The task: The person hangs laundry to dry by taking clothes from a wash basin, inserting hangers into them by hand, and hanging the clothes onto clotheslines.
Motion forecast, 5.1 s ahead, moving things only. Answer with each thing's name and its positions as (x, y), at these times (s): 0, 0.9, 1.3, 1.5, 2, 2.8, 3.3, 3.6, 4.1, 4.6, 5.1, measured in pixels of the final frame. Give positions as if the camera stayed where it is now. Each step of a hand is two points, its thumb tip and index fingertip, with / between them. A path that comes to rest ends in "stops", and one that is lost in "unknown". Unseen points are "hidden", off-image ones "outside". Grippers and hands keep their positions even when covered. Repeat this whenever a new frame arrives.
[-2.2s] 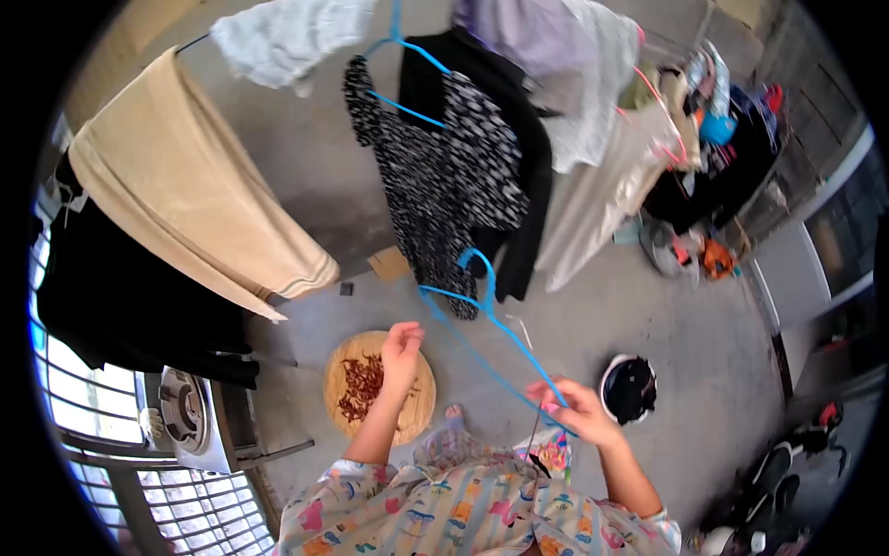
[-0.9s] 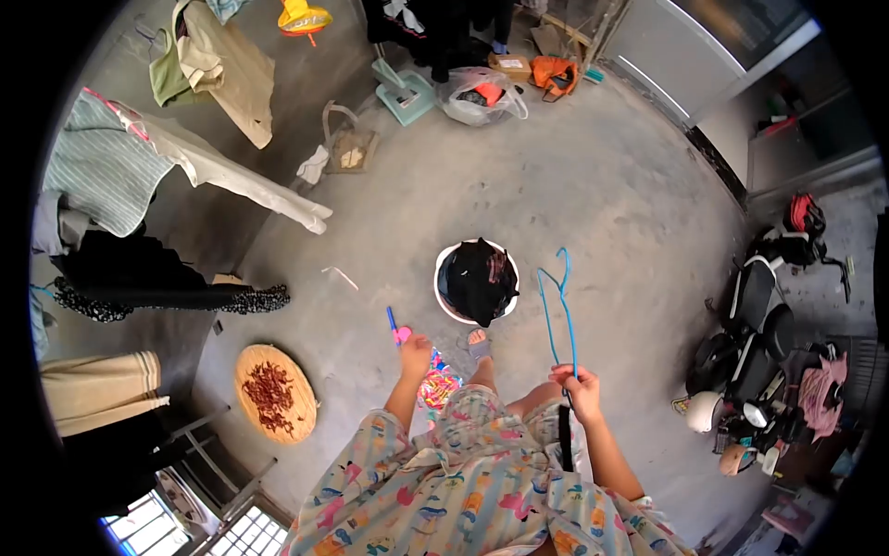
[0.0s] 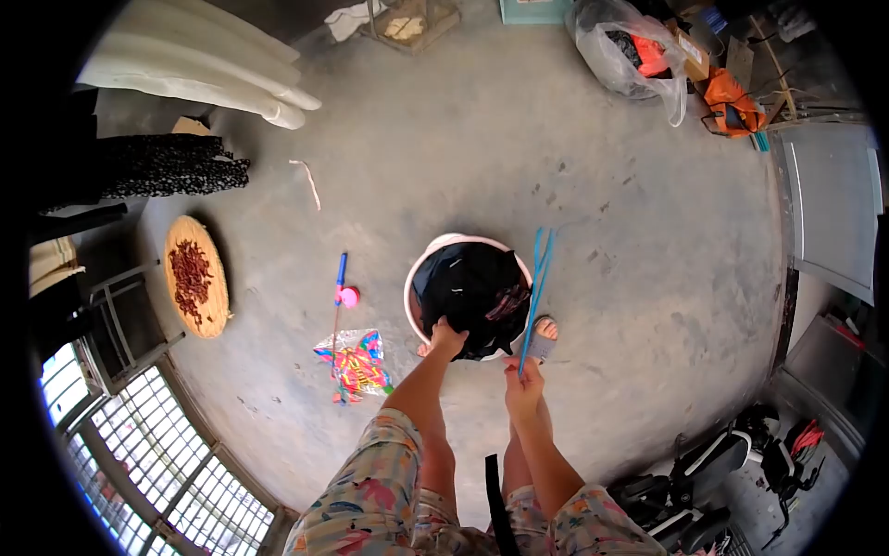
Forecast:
blue plastic hanger: (535, 299) (556, 374) outside hidden hidden hidden hidden hidden hidden hidden hidden
black T-shirt: (469, 295) (445, 466) hidden hidden hidden hidden hidden hidden hidden hidden hidden
left hand: (462, 331)/(446, 319) (424, 500)/(411, 459) unknown
right hand: (512, 370)/(507, 362) (544, 480)/(547, 446) outside unknown

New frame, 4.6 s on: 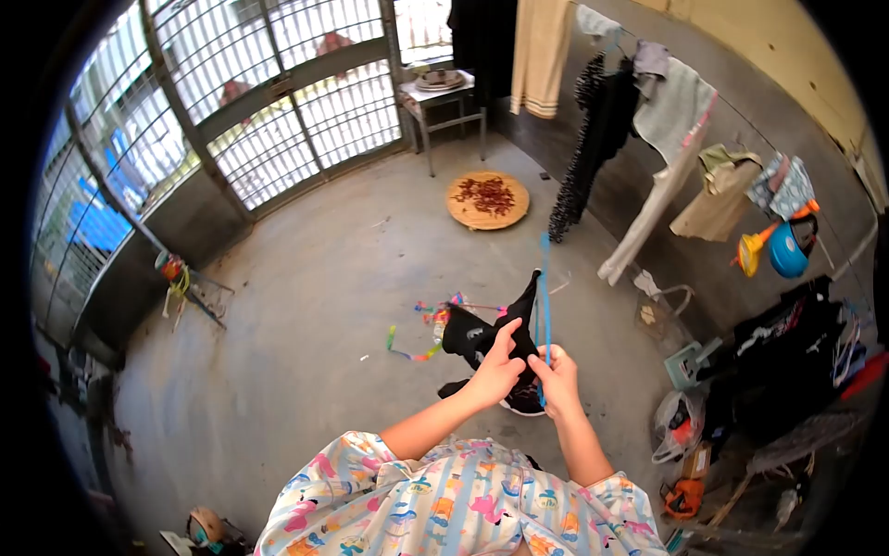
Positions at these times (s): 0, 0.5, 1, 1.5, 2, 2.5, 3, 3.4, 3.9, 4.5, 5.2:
blue plastic hanger: (545, 322) (506, 281) (570, 298) (531, 368) (485, 348) (535, 336) (462, 287) (459, 317) (471, 326) (514, 296) (556, 297)
black T-shirt: (486, 341) (475, 383) (495, 383) (417, 349) (448, 342) (464, 349) (424, 350) (463, 358) (489, 361) (507, 358) (537, 335)
left hand: (521, 365)/(521, 321) (440, 348)/(429, 336) (455, 348)/(459, 350) (421, 309)/(416, 301) (422, 302)/(428, 284) (453, 292)/(448, 289) (373, 274)/(368, 278) (391, 306)/(384, 308) (413, 300)/(405, 310) (413, 277)/(407, 275) (460, 271)/(458, 251)
right hand: (528, 358)/(531, 353) (500, 355)/(504, 348) (551, 352)/(555, 346) (603, 431)/(580, 419) (525, 432)/(505, 423) (573, 347)/(538, 349) (517, 367)/(519, 354) (550, 356)/(558, 351) (582, 355)/(586, 339) (635, 338)/(638, 320) (643, 349)/(649, 340)

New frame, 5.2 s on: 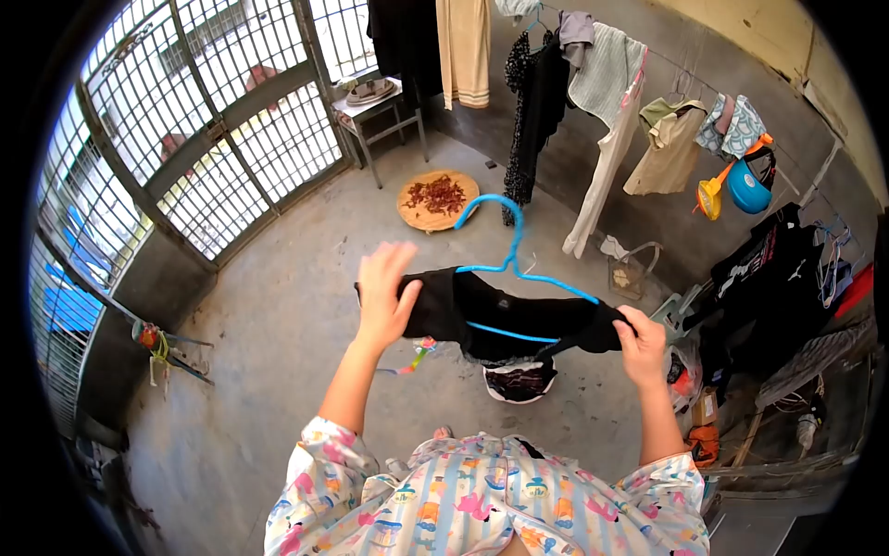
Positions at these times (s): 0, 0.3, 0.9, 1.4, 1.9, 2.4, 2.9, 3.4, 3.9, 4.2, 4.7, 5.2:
blue plastic hanger: (514, 289) (526, 256) (504, 273) (509, 306) (518, 289) (542, 311) (565, 283) (632, 302) (722, 337) (762, 313) (801, 253) (818, 225)
black T-shirt: (503, 331) (510, 320) (500, 346) (503, 361) (494, 350) (512, 357) (531, 338) (586, 341) (693, 366) (741, 353) (777, 299) (788, 262)
left hand: (413, 284)/(406, 265) (429, 260)/(423, 259) (431, 286)/(429, 280) (439, 309)/(442, 303) (428, 293)/(432, 284) (397, 284)/(401, 280) (456, 273)/(455, 264) (539, 265)/(537, 262) (660, 291)/(660, 288) (688, 285)/(692, 267) (689, 275)/(689, 266) (720, 260)/(720, 251)
right hand: (615, 321)/(620, 310) (611, 286)/(614, 276) (584, 288)/(588, 281) (582, 324)/(583, 316) (607, 314)/(606, 300) (612, 332)/(608, 319) (641, 313)/(644, 303) (667, 352)/(683, 337) (734, 401)/(731, 402) (755, 371)/(748, 382) (784, 309)/(777, 318) (803, 255)/(802, 271)

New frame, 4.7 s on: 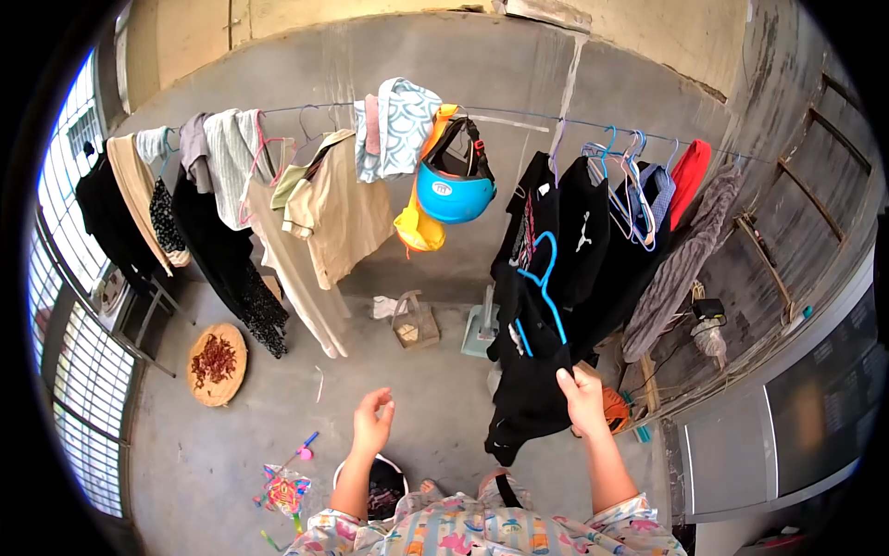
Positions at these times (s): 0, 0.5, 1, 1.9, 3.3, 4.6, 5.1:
blue plastic hanger: (539, 299) (560, 205) (539, 151) (534, 160) stops
black T-shirt: (531, 382) (522, 301) (512, 256) stops
dark striped shorts: (372, 506) (372, 506) (372, 506) (372, 506) (352, 501) (264, 514) (407, 483)
left hand: (391, 405)/(387, 391) (421, 361)/(417, 347) (467, 338)/(464, 324) (348, 474)/(339, 462) (400, 521)/(401, 520) (248, 496)/(242, 502) (402, 452)/(401, 446)
right hand: (560, 370)/(555, 384) (566, 246)/(577, 270) (551, 184)/(560, 206) (432, 411)/(431, 392) (378, 498)/(371, 497) (322, 472)/(301, 462) (405, 473)/(398, 435)

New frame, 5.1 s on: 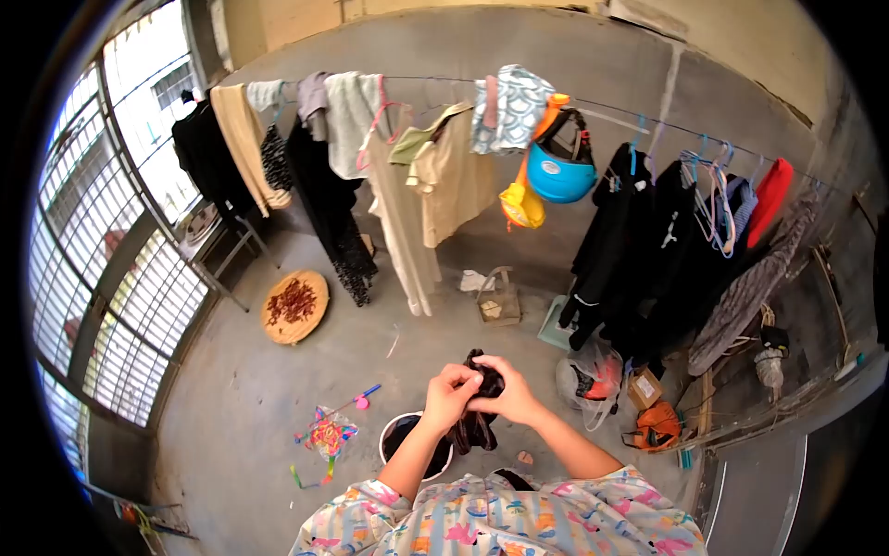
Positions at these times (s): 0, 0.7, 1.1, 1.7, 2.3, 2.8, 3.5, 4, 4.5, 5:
dark striped shorts: (478, 403) (501, 367) (472, 410) (320, 423) (249, 499) (237, 554) (264, 486) (463, 397) (648, 310) (688, 285)
pink wire hanger: (717, 202) (717, 202) (717, 202) (717, 202) (717, 202) (717, 202) (717, 202) (717, 202) (717, 202) (731, 181)
left hand: (478, 380)/(478, 376) (470, 364)/(490, 364) (456, 407)/(485, 402) (323, 412)/(312, 402) (254, 496)/(255, 482) (247, 544)/(220, 542) (285, 479)/(280, 477) (414, 404)/(409, 401) (605, 299)/(609, 302) (648, 283)/(647, 279)
right hand: (475, 401)/(479, 362) (500, 402)/(515, 390) (485, 371)/(451, 361) (349, 379)/(349, 389) (248, 482)/(243, 462) (216, 529)/(223, 525) (287, 443)/(284, 437) (511, 359)/(506, 353) (715, 244)/(721, 237) (727, 219)/(727, 213)

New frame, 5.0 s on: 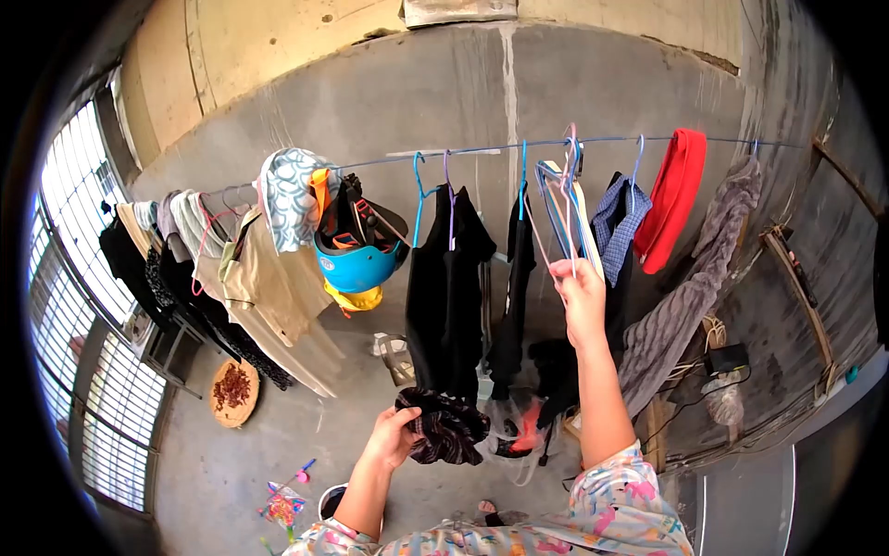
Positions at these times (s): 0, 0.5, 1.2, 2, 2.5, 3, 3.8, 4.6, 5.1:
dark striped shorts: (444, 427) (381, 442) (322, 527) outside outside (227, 549) (203, 553) (207, 530) (245, 517)
pink wire hanger: (558, 215) (552, 345) (301, 514) outside (219, 525) (216, 551) (167, 520) (184, 521) (214, 491)
dark blue wire hanger: hidden (593, 380) (423, 502) (331, 490) (331, 490) (331, 490) (331, 490) (331, 490) hidden
left hand: (416, 409)/(422, 400) (359, 451)/(363, 438) (288, 504)/(311, 505) (264, 555)/(268, 553) outside (220, 551)/(213, 548) (162, 540)/(168, 546) (179, 530)/(180, 532) (208, 507)/(207, 492)
right hand: (561, 281)/(558, 272) (568, 433)/(569, 410) outside outside (256, 531)/(253, 533) (246, 543)/(249, 549) (216, 514)/(210, 507) (200, 511)/(180, 493) (241, 502)/(249, 500)

